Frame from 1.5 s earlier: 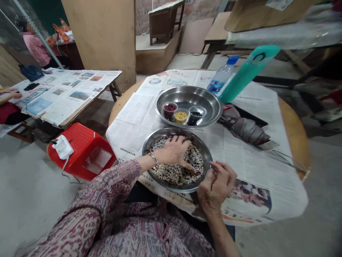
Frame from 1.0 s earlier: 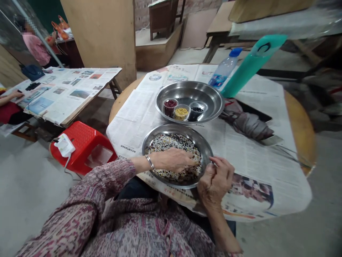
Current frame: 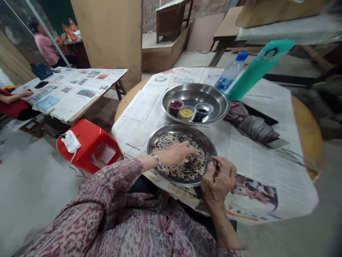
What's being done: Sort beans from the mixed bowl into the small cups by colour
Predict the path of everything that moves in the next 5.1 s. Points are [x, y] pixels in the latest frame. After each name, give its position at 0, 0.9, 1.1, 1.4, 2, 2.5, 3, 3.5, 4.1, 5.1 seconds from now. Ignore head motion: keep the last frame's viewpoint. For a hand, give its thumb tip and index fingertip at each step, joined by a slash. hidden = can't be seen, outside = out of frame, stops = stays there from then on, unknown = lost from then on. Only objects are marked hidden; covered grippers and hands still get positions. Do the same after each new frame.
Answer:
left hand: [188, 159]/[194, 155] [179, 163]/[187, 158] [180, 150]/[183, 152] [167, 152]/[167, 150] [187, 157]/[185, 141] [183, 162]/[186, 162] [181, 152]/[186, 153] [162, 155]/[165, 156] [161, 156]/[162, 156] [163, 156]/[162, 157]
right hand: [212, 164]/[211, 158] [209, 164]/[209, 158] [209, 164]/[209, 159] [209, 164]/[208, 159] [208, 164]/[208, 159] [208, 164]/[207, 159] [208, 164]/[208, 159] [183, 171]/[186, 163] [165, 150]/[162, 144] [165, 166]/[158, 163]

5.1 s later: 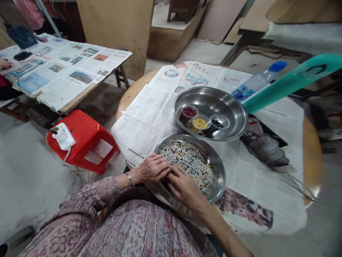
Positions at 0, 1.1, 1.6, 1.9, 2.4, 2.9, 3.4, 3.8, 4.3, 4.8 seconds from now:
right hand: [170, 178]/[162, 175] [173, 156]/[171, 155] [173, 173]/[167, 169] [194, 165]/[193, 160] [181, 159]/[178, 154] [174, 173]/[169, 171] [190, 164]/[190, 156] [183, 181]/[175, 179] [175, 174]/[164, 168] [191, 164]/[185, 157]

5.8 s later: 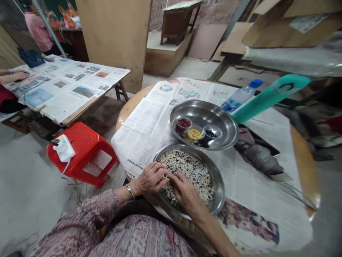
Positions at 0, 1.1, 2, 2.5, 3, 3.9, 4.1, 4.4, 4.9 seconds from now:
small handful of yellow beans: hidden hidden [198, 200] [198, 199] [197, 198] [202, 135] [195, 134] stops
right hand: [176, 182]/[167, 175] [181, 176]/[178, 170] [187, 191]/[187, 185] [191, 191]/[187, 185] [195, 193]/[188, 184] [201, 134]/[199, 135] [196, 135]/[197, 137] stops

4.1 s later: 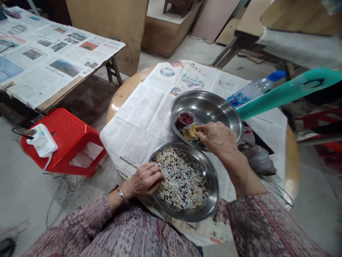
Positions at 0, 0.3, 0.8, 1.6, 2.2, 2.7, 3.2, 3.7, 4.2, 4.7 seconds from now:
right hand: [197, 131]/[196, 133] [198, 130]/[196, 132] [197, 129]/[196, 131] [170, 161]/[172, 157] [179, 188]/[173, 185] [194, 177]/[194, 170] [189, 193]/[191, 196] [181, 167]/[183, 159] [163, 185]/[158, 180] [171, 192]/[165, 183]

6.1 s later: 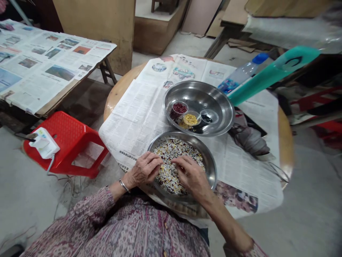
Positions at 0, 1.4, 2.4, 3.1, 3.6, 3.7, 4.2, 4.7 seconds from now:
left hand: [160, 166]/[164, 165] [158, 166]/[162, 163] [160, 175]/[165, 160] [186, 172]/[191, 159] [173, 185]/[182, 187] [176, 187]/[185, 193] [173, 153]/[176, 150] [188, 171]/[191, 171]
right hand: [176, 167]/[167, 165] [171, 160]/[172, 162] [193, 175]/[189, 169] [204, 180]/[202, 173] stops

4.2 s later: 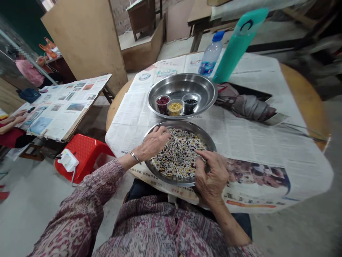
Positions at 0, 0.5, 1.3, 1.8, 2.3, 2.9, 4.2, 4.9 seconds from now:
left hand: [168, 143]/[170, 139] [187, 157]/[191, 156] [178, 171]/[184, 162] [174, 139]/[178, 140] [177, 160]/[179, 159] [178, 141]/[184, 142] [184, 160]/[189, 158] [175, 151]/[176, 149]
right hand: [199, 159]/[195, 153] [199, 159]/[195, 153] [200, 158]/[197, 152] [199, 158]/[196, 151] [200, 158]/[196, 152] [200, 159]/[196, 153] [207, 159]/[205, 148] [206, 158]/[204, 148]

